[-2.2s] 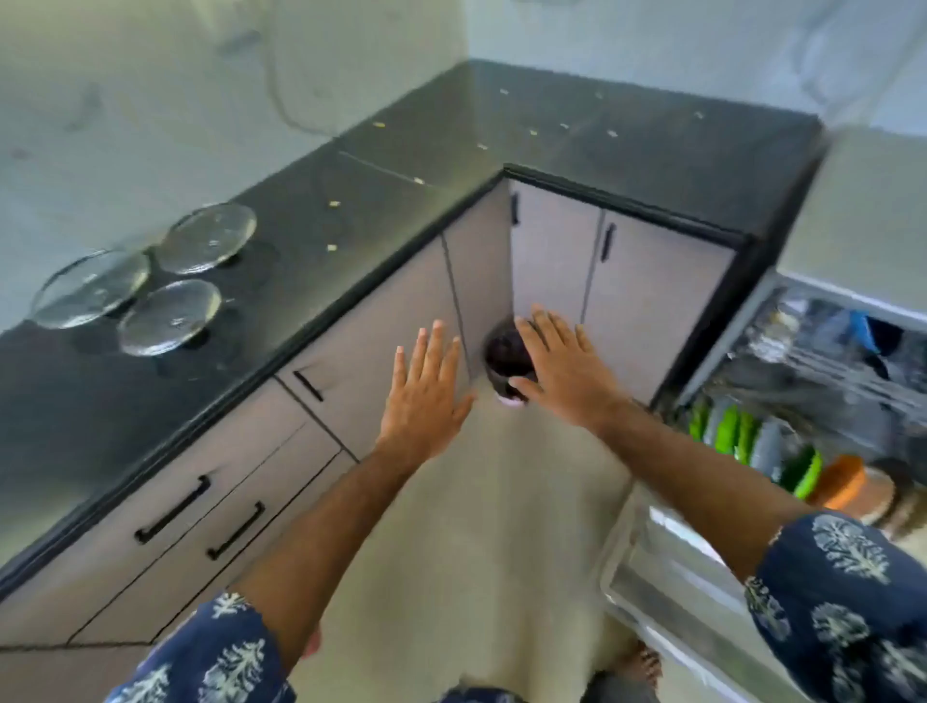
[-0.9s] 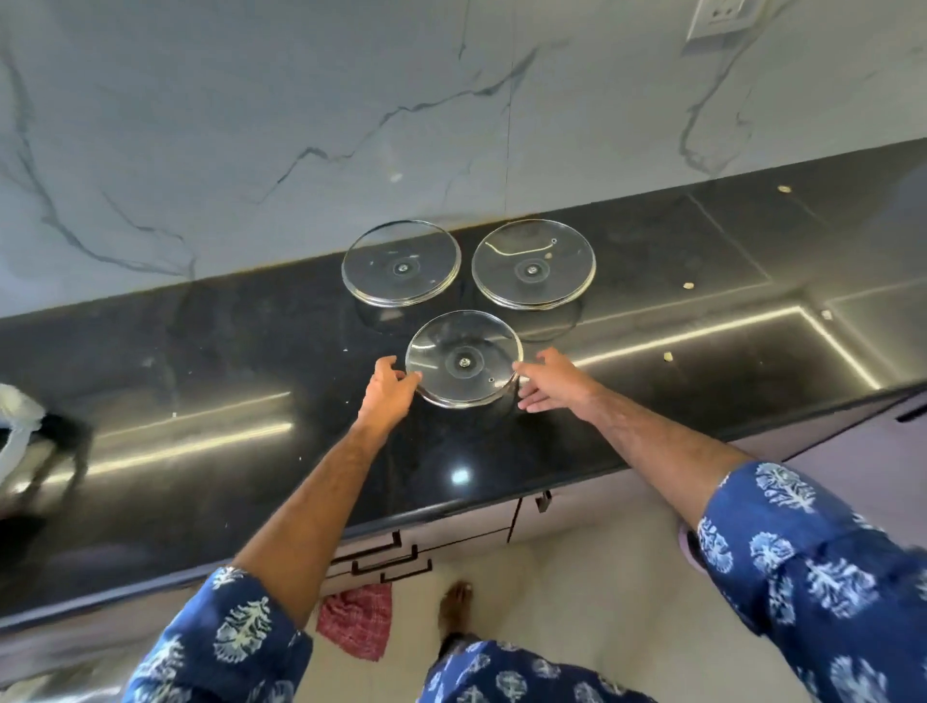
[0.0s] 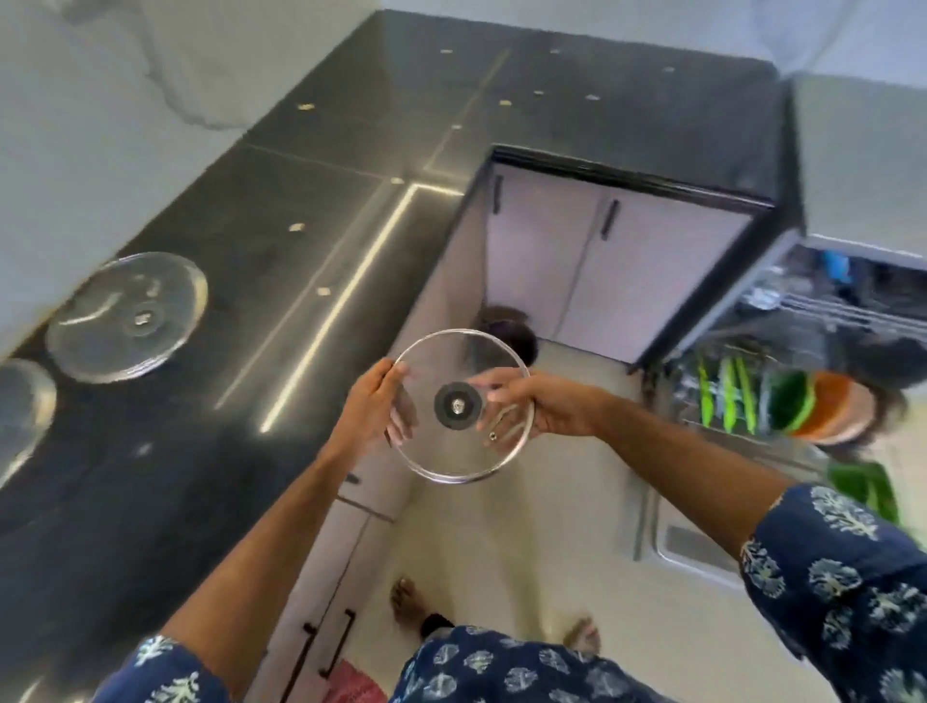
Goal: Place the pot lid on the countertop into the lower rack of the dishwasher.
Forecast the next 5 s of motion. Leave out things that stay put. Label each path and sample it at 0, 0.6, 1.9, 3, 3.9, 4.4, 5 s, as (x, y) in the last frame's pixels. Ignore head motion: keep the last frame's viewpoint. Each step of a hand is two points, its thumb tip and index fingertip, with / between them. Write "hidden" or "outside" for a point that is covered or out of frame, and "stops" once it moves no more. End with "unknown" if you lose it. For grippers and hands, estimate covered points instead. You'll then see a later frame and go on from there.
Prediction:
glass pot lid with black knob: (459, 406) (842, 468) (832, 475) (816, 479) (791, 476) stops
left hand: (404, 368)/(413, 383) (789, 433)/(784, 416) (761, 490)/(759, 453) (766, 497)/(763, 455) (785, 477)/(784, 445) (875, 432)/(856, 380) (535, 434)/(493, 374)
right hand: (490, 404)/(464, 389) (845, 499)/(826, 463) (838, 473)/(843, 484) (826, 476)/(832, 487) (823, 475)/(826, 463) (887, 425)/(893, 377) (586, 418)/(569, 342)

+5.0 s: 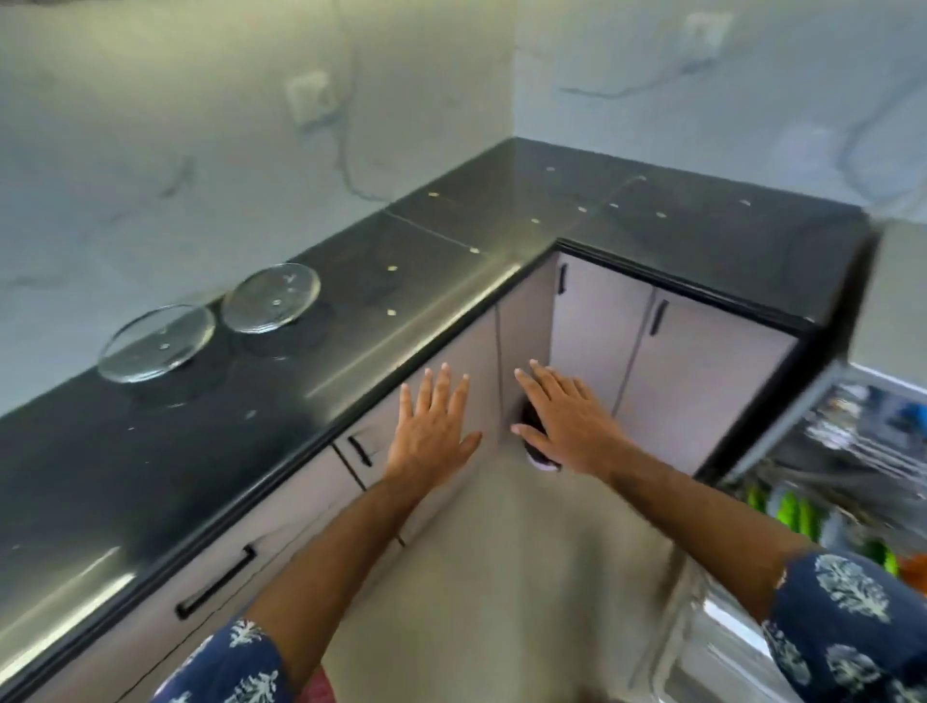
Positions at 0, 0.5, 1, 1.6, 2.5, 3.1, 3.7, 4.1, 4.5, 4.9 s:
glass pot lid with black knob: (271, 297) (271, 297) (271, 297) (285, 296) (693, 515) (865, 615) (814, 611) (829, 623) (837, 625) (856, 629)
left hand: (478, 430)/(460, 375) (298, 374)/(270, 354) (262, 330)/(236, 337) (284, 324)/(275, 319) (641, 466)/(662, 460) (875, 548)/(852, 560) (799, 588)/(802, 593) (833, 608)/(834, 606) (832, 606)/(831, 610) (865, 618)/(862, 620)
right hand: (515, 425)/(522, 367) (356, 346)/(357, 312) (314, 290)/(325, 283) (332, 271)/(348, 272) (743, 563)/(734, 518) (870, 633)/(872, 623) (795, 637)/(830, 618) (806, 646)/(846, 632) (825, 646)/(860, 635) (835, 646)/(874, 644)

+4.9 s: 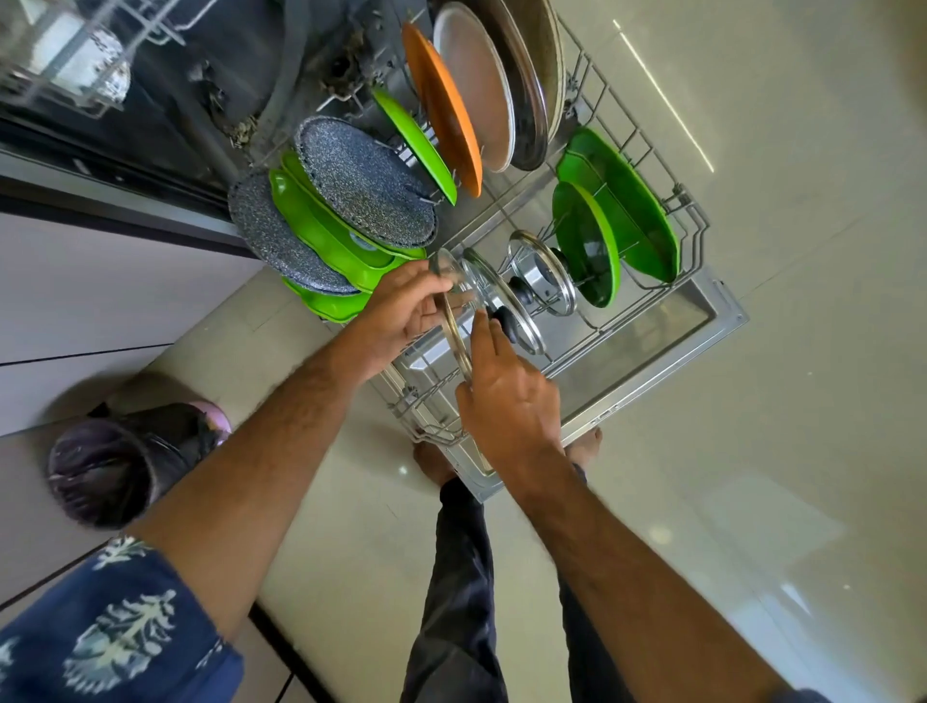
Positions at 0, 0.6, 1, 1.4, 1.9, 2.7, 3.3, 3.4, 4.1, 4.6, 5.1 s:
glass pot lid with black knob: (462, 316) (444, 293) (440, 293) (440, 316) (450, 377) (489, 329) (489, 302) (488, 305) (496, 308) (483, 316) (483, 316)
left hand: (452, 280)/(457, 271) (421, 232)/(436, 247) (409, 243)/(424, 245) (386, 275)/(406, 310) (408, 357)/(433, 380) (473, 348)/(459, 317) (474, 328)/(462, 307) (473, 330)/(460, 308) (482, 351)/(465, 309) (382, 508)/(299, 428) outside
right hand: (475, 372)/(487, 304) (454, 311)/(453, 273) (461, 331)/(460, 263) (481, 342)/(456, 300) (488, 358)/(444, 336) (484, 306)/(472, 237) (475, 284)/(460, 223) (472, 287)/(457, 230) (512, 294)/(502, 238) (464, 464)/(400, 345) unknown

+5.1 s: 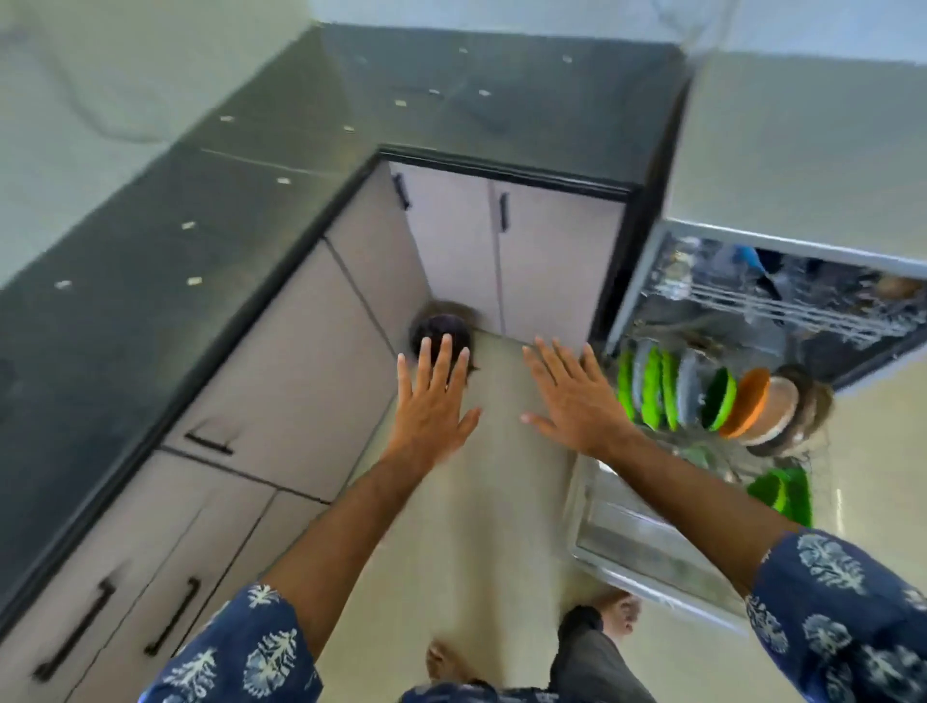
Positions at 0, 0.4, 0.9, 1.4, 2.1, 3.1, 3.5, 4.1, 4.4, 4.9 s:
glass pot lid with black knob: hidden outside outside outside outside (456, 409) (580, 452) (672, 476) (676, 463) (646, 449)
left hand: (476, 410)/(459, 354) (150, 453)/(99, 410) outside outside outside (415, 344)/(436, 362) (598, 436)/(610, 442) (654, 469)/(662, 452) (657, 453)/(656, 446) (633, 424)/(633, 440)
right hand: (524, 415)/(530, 348) (240, 402)/(214, 335) (19, 372)/outside outside outside (491, 406)/(484, 391) (639, 443)/(627, 413) (712, 444)/(706, 444) (683, 455)/(687, 441) (646, 448)/(653, 422)

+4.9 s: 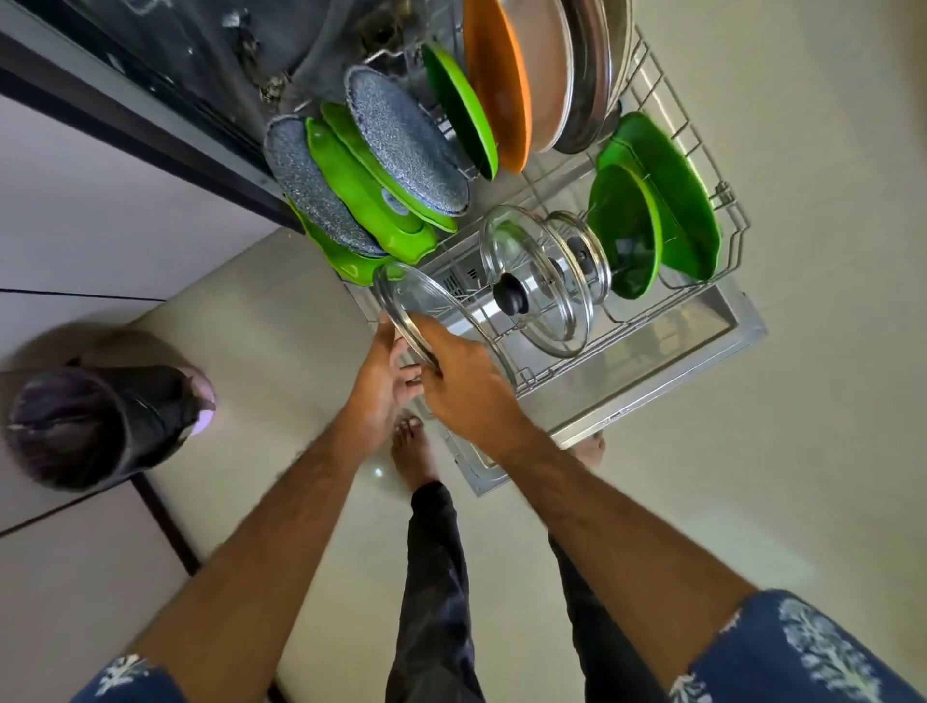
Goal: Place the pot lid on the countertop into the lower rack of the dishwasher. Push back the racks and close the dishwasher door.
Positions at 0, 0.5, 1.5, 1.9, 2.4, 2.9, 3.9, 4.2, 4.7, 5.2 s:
glass pot lid with black knob: (442, 329) (421, 324) (426, 320) (424, 303) stops
wire dishwasher rack with plates: (504, 215) (504, 215) (504, 215) (504, 215) (504, 215) (504, 215) (504, 215) (499, 199) (419, 52) outside
left hand: (388, 321)/(417, 324) (385, 321)/(404, 324) (399, 324)/(399, 320) (386, 291)/(410, 298) (392, 301)/(404, 302) (415, 316)/(406, 313) (524, 379)/(522, 383) (533, 378)/(522, 368) (450, 252)/(444, 235) (374, 155)/(377, 135)
right hand: (432, 366)/(400, 309) (438, 345)/(406, 309) (443, 341)/(410, 300) (424, 325)/(402, 281) (427, 336)/(413, 292) (445, 355)/(441, 330) (630, 297)/(622, 316) (599, 317)/(599, 307) (511, 163)/(509, 165) (448, 3)/(457, 38)

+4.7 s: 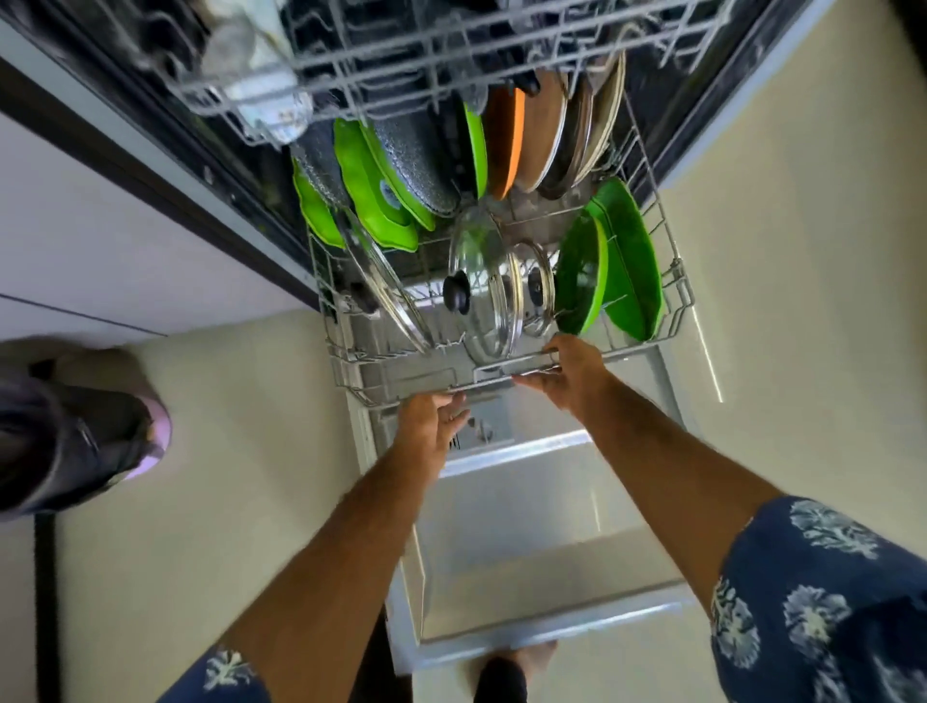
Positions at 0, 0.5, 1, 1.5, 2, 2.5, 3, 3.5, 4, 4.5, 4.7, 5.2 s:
wire dishwasher rack with plates: (485, 232) (459, 137) (458, 143) (458, 143) (458, 143) (458, 143) (458, 143) hidden hidden hidden hidden hidden
stainless steel dishwasher door: (514, 442) (514, 442) (514, 442) (514, 442) (523, 407) (537, 421) (587, 409) (558, 148) (492, 87) (479, 50) (485, 60) (485, 60)
left hand: (454, 409)/(454, 393) (414, 297)/(423, 282) (427, 355)/(418, 326) (458, 644)/(438, 637) (415, 629)/(412, 628) outside outside unknown
right hand: (539, 347)/(537, 346) (523, 200)/(523, 223) (536, 299)/(532, 291) (616, 634)/(599, 626) (624, 605)/(579, 596) (667, 679)/(615, 656) outside (651, 207)/outside unknown

